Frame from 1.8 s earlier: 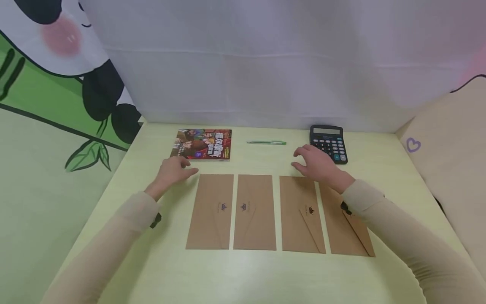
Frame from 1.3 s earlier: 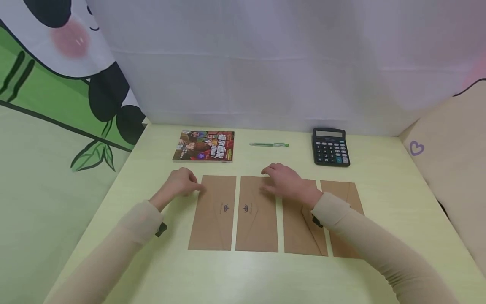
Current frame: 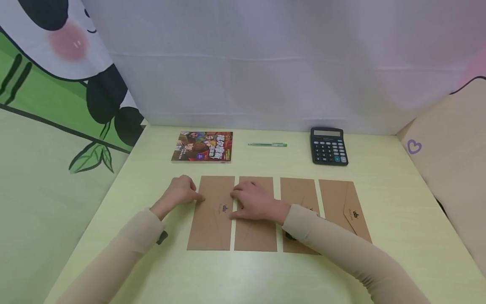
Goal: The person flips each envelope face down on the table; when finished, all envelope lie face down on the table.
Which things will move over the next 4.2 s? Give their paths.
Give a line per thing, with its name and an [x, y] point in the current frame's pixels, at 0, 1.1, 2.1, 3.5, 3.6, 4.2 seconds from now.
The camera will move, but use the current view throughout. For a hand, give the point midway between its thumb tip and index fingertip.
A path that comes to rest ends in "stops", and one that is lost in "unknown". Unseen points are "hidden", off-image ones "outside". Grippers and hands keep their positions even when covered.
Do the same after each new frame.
left hand: [193, 195] [196, 198] [195, 195] [193, 185] [194, 185] [198, 182]
right hand: [224, 205] [225, 206] [225, 207] [215, 201] stops

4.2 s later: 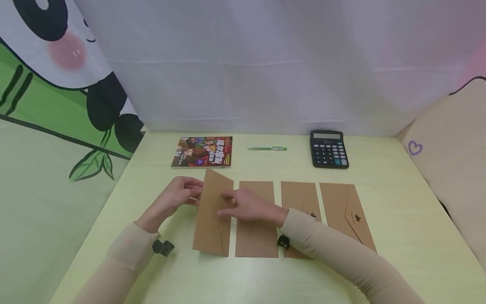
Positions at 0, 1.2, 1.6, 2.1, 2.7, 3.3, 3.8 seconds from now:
left hand: [197, 187] [214, 198] [214, 199] [208, 201] [196, 205] [194, 208] [194, 209]
right hand: [213, 202] [210, 195] [210, 189] [214, 189] [224, 193] [224, 209] [226, 211]

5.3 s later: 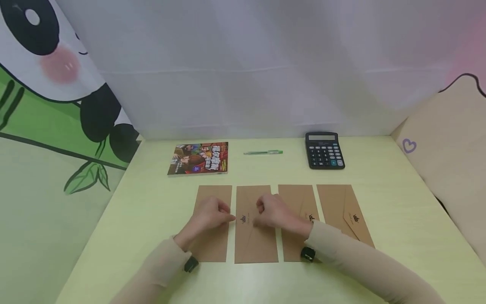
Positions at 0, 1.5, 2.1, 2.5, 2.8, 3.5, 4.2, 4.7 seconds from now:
brown paper envelope: [255, 223] [255, 222] [254, 222] [254, 219] [253, 218] [253, 215] [251, 212] [250, 210]
left hand: [226, 217] [233, 216] [232, 213] [236, 213] [241, 208] [247, 201] [249, 198] [244, 194]
right hand: [249, 216] [262, 210] [263, 205] [262, 201] [261, 199] [251, 202] [246, 203] [245, 197]

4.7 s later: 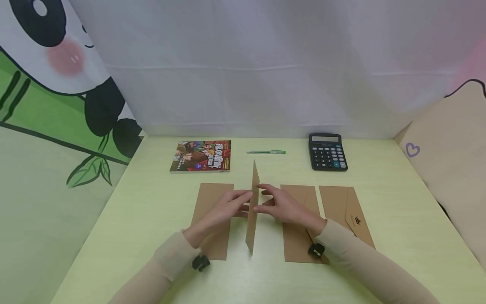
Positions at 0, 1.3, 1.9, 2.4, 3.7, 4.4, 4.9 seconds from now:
brown paper envelope: [253, 209] [255, 215] stops
left hand: [247, 192] [231, 206] [233, 213] [231, 213] [262, 201] [276, 215] [275, 223]
right hand: [248, 196] [258, 205] [260, 207] [260, 208] [287, 203] [304, 205] [308, 202]

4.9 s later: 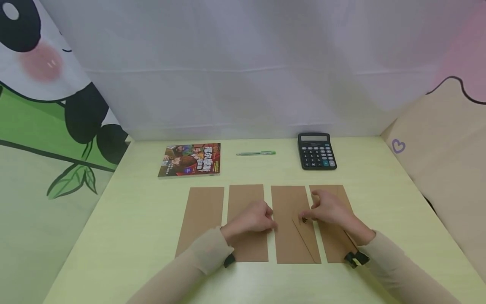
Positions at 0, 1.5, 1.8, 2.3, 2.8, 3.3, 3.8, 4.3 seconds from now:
brown paper envelope: [293, 223] [294, 221] [294, 219] [294, 216] [291, 213] stops
left hand: [266, 225] [272, 223] [278, 216] [281, 208] [283, 204] [282, 201] [277, 203] [269, 199]
right hand: [298, 202] [303, 204] [299, 204] [292, 211] [284, 210] [281, 206] [285, 206] [288, 209]

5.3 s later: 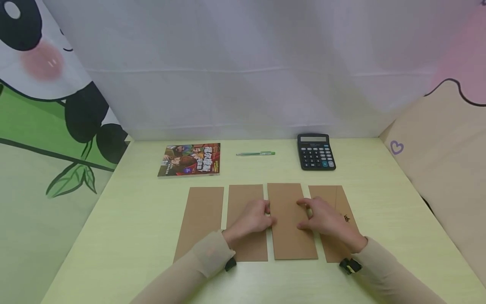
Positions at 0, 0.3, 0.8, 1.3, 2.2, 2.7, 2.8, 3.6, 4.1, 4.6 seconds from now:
left hand: [265, 217] [267, 218] [268, 220] [269, 218] [313, 219] [303, 223] [302, 221] [304, 218] [317, 219] [323, 208]
right hand: [290, 214] [290, 214] [290, 215] [295, 211] [339, 212] [340, 216] [341, 216] [342, 212] [349, 203] [337, 206]

